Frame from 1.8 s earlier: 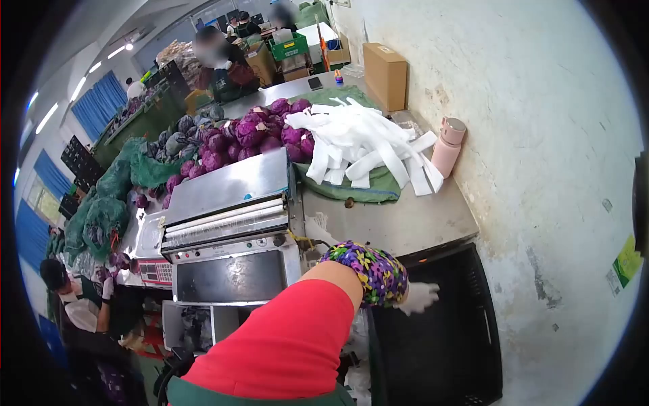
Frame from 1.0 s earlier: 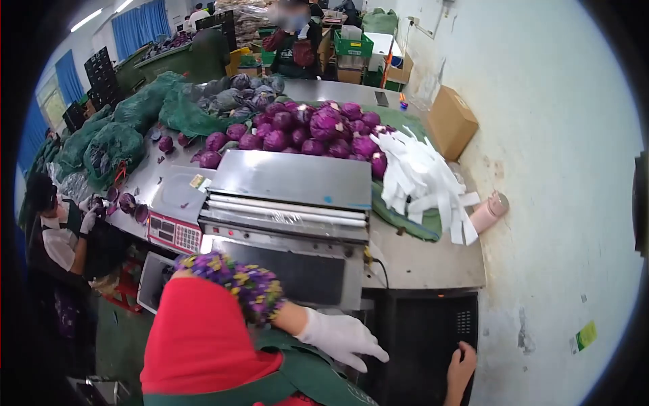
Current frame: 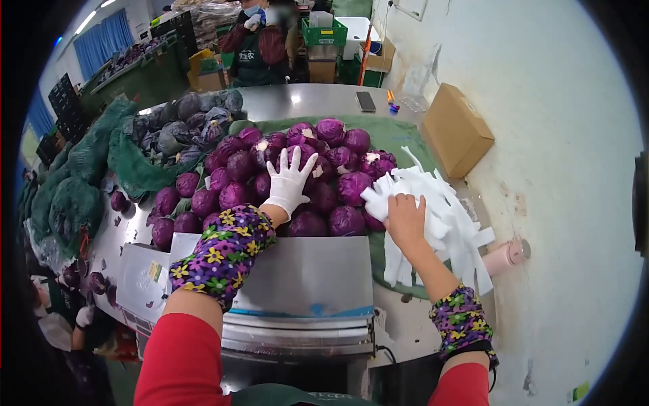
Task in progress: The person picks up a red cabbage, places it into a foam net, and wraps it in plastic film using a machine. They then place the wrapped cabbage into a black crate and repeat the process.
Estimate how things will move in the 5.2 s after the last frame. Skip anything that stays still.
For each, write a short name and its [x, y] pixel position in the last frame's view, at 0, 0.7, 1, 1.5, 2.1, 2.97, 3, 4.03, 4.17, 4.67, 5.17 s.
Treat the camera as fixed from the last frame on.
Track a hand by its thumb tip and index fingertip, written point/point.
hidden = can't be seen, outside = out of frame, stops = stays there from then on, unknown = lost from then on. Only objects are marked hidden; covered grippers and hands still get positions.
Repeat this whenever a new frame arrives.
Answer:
red cabbage: [300, 160] [242, 232] [234, 281] [215, 280] [215, 280] [200, 349] [203, 358] [214, 331] [232, 300] [233, 288] [233, 288]
white foam net: [383, 200] [446, 203] [313, 365] [229, 404] outside [199, 344] [205, 356] [205, 337] [225, 311] [230, 298] [230, 298]
left hand: [304, 196]/[314, 154] [232, 254]/[205, 196] [228, 310]/[200, 264] [195, 352]/[201, 341] [246, 397]/[256, 391] [168, 302]/[201, 308] [169, 308]/[200, 317] [137, 276]/[179, 270] [186, 271]/[214, 261] [179, 301]/[181, 284] [151, 332]/[162, 334]
right hand: [390, 211]/[396, 201] [465, 176]/[467, 165] [304, 325]/[311, 313] [223, 356]/[225, 344] [258, 375]/[261, 371] [232, 317]/[229, 306] [237, 327]/[237, 316] [246, 280]/[228, 277] [265, 246]/[243, 250] [317, 293]/[305, 281] [299, 366]/[303, 365]

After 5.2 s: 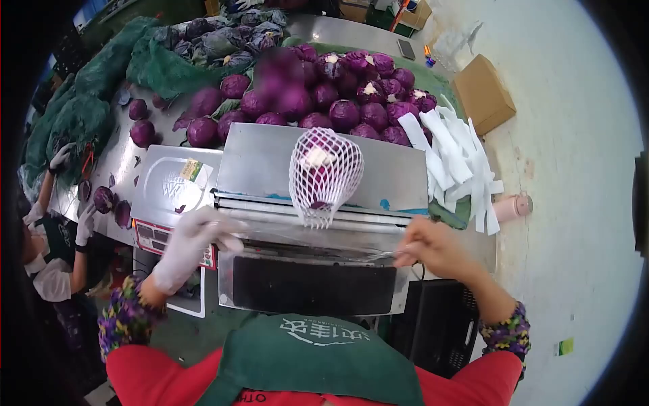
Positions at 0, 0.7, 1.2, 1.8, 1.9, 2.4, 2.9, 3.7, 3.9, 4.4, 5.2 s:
red cabbage: [326, 168] [340, 205] [333, 305] [350, 327] [344, 325] [325, 366] [342, 378] [451, 290] [455, 288] hidden hidden
red cabbage: hidden hidden hidden hidden hidden hidden hidden hidden hidden [346, 85] [336, 58]
white foam net: [324, 177] [339, 204] [333, 305] [350, 328] [344, 327] [325, 367] [343, 378] [451, 290] [455, 288] hidden hidden
clear plastic film: [319, 247] [336, 209] [321, 295] [332, 331] [338, 327] [322, 359] [337, 374] [448, 291] [452, 289] hidden hidden
left hand: [223, 220]/[234, 224] [314, 164]/[338, 192] [302, 312]/[302, 303] [265, 321]/[271, 328] [302, 322]/[308, 324] [311, 315]/[332, 334] [345, 335]/[364, 341] [440, 279]/[435, 275] [412, 273]/[411, 264] [310, 129]/[310, 88] [333, 77]/[339, 39]
right hand: [408, 238]/[411, 238] [355, 249]/[344, 206] [365, 316]/[347, 310] [400, 323]/[397, 332] [368, 323]/[361, 321] [352, 330]/[355, 331] [368, 344]/[342, 337] [458, 296]/[453, 301] [468, 292]/[474, 296] [450, 159]/[455, 150] [475, 136]/[477, 130]

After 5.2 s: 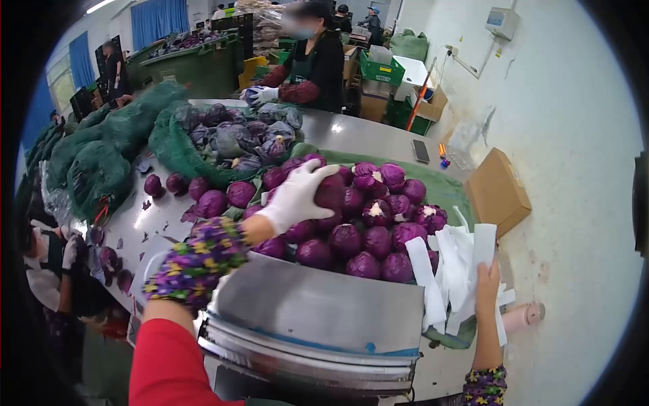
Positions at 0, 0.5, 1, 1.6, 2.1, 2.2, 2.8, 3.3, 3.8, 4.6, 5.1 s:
red cabbage: [328, 195] [161, 283] [160, 289] [155, 296] [155, 296] [155, 296] [150, 342] outside [323, 323] [320, 347] [314, 402]
white foam net: [484, 259] [436, 332] outside outside [173, 376] [182, 371] [156, 334] outside [323, 331] [320, 349] [314, 402]
clear plastic film: hidden hidden hidden hidden hidden hidden hidden hidden hidden [320, 356] [308, 392]
left hand: [326, 213]/[333, 168] [173, 297]/[161, 257] [175, 304]/[136, 266] [193, 396]/[198, 388] [168, 359]/[175, 358] [161, 350]/[168, 347] [131, 316]/[148, 316] [198, 376]/[214, 367] [291, 316]/[294, 289] [243, 352]/[247, 321] [310, 389]/[311, 384]
right hand: [480, 266]/[484, 255] [443, 338]/[442, 323] [361, 389]/[360, 384] [222, 401]/[222, 394] [158, 336]/[161, 333] [166, 329]/[168, 320] [155, 324]/[164, 320] [302, 391]/[278, 384] [363, 314]/[359, 304] [415, 350]/[412, 341] outside/[325, 377]

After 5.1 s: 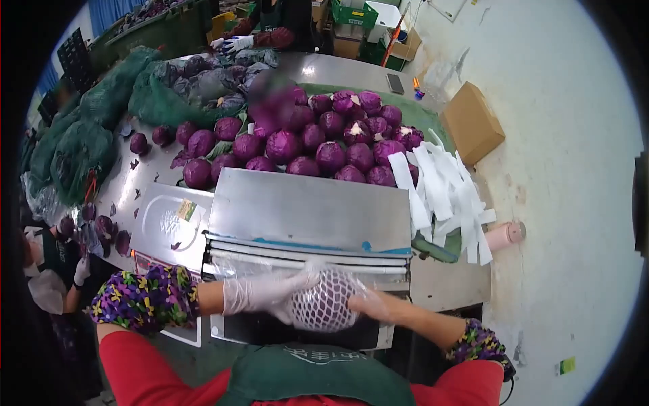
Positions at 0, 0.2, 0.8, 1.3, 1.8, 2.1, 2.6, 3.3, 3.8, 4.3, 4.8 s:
red cabbage: [323, 300] [320, 333] [338, 354] [334, 377] outside [296, 384] [448, 348] [444, 347] stops
red cabbage: hidden hidden hidden hidden hidden hidden hidden [322, 154] [286, 140] [199, 169] [162, 215]
white foam net: [323, 300] [320, 333] [338, 355] [334, 377] outside [296, 384] [448, 348] [444, 347] stops
white foam net: hidden hidden hidden hidden hidden hidden hidden hidden hidden [399, 176] [378, 225]
clear plastic film: [316, 289] [310, 313] [315, 351] [334, 373] [271, 404] [297, 385] [440, 347] hidden hidden hidden hidden
left hand: [320, 277]/[317, 285] [313, 308]/[318, 333] [248, 334]/[256, 349] [324, 367]/[326, 361] [250, 388]/[286, 380] [287, 341]/[311, 364] [416, 336]/[417, 333] [313, 269]/[314, 258] [299, 146]/[274, 131] [206, 185]/[179, 154] [187, 240]/[157, 225]
right hand: [344, 302]/[330, 276] [341, 326]/[326, 322] [389, 340]/[386, 349] [332, 355]/[334, 350] [272, 369]/[258, 371] [343, 374]/[319, 364] [463, 349]/[455, 344] [459, 233]/[458, 227] [425, 181]/[417, 172] [401, 172]/[404, 164] [374, 193]/[377, 198]

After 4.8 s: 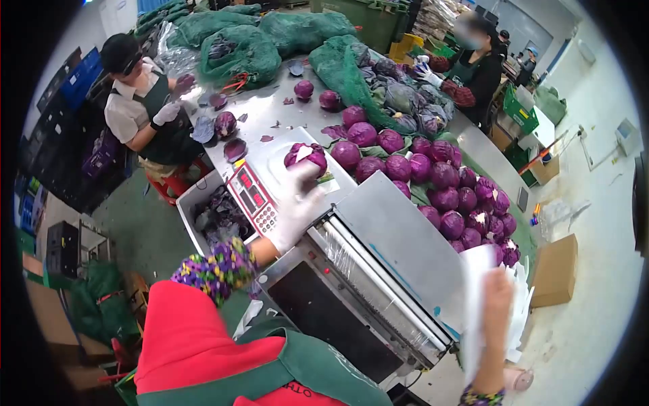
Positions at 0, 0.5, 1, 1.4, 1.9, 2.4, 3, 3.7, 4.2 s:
red cabbage: [305, 160] [305, 160] [305, 160] [310, 171] [281, 271] [457, 269] [434, 273] [434, 273] [389, 332]
white foam net: [475, 299] [366, 350] [297, 231] [313, 166] [283, 279] [456, 274] [447, 277] [447, 277] [388, 332]
clear plastic film: hidden hidden hidden hidden hidden hidden hidden [450, 261] [390, 323]
left hand: [329, 201]/[313, 168] [356, 275]/[363, 265] [289, 206]/[293, 206] [292, 159]/[292, 160] [278, 214]/[295, 222] [454, 225]/[466, 230] [360, 233]/[387, 228] [411, 243]/[427, 214] [408, 306]/[391, 324]
right hand: [488, 276]/[486, 280] [359, 277]/[354, 267] [328, 194]/[335, 189] [335, 161]/[330, 165] [320, 254]/[310, 252] [496, 260]/[479, 244] [458, 319]/[470, 299] [488, 296]/[495, 285] [411, 337]/[396, 323]

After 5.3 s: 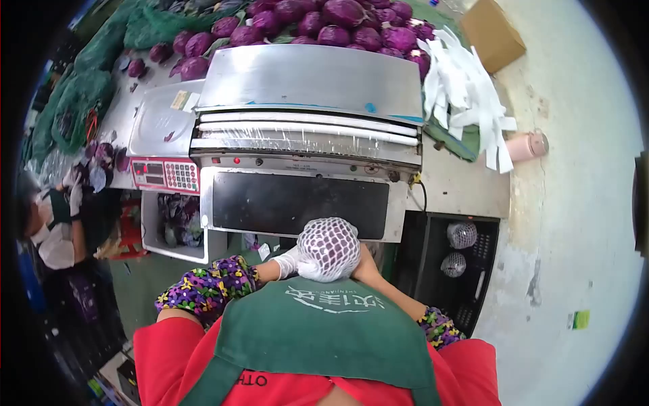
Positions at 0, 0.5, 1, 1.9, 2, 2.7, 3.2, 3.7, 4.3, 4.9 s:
red cabbage: [328, 249] [298, 318] [448, 285] hidden hidden hidden hidden hidden hidden hidden
red cabbage: [344, 12] [344, 12] [344, 12] [344, 12] [344, 12] [331, 5] [294, 78] [294, 78] [305, 87] [292, 200]
white foam net: [328, 249] [296, 316] [445, 284] hidden hidden hidden hidden hidden hidden hidden
white foam net: hidden hidden hidden hidden hidden [463, 45] [382, 128] [361, 224] [304, 75] [287, 202]
clear plastic film: [328, 249] [295, 315] [443, 283] hidden hidden hidden hidden hidden hidden hidden
left hand: [316, 244]/[328, 244] [314, 259]/[328, 263] [444, 281]/[432, 275] [336, 58]/[344, 19] [331, 34]/outside [337, 10]/outside [358, 86]/[350, 54] [329, 135]/[325, 129] [272, 70]/[270, 70] [229, 123]/[250, 126]
right hand: [339, 257]/[338, 250] [314, 271]/[294, 278] [462, 293]/[449, 276] [465, 98]/[459, 86] [451, 90]/[443, 76] [461, 49]/[466, 35] [379, 97]/[386, 114] [366, 151]/[368, 150] [331, 65]/[321, 70] [313, 149]/[287, 153]

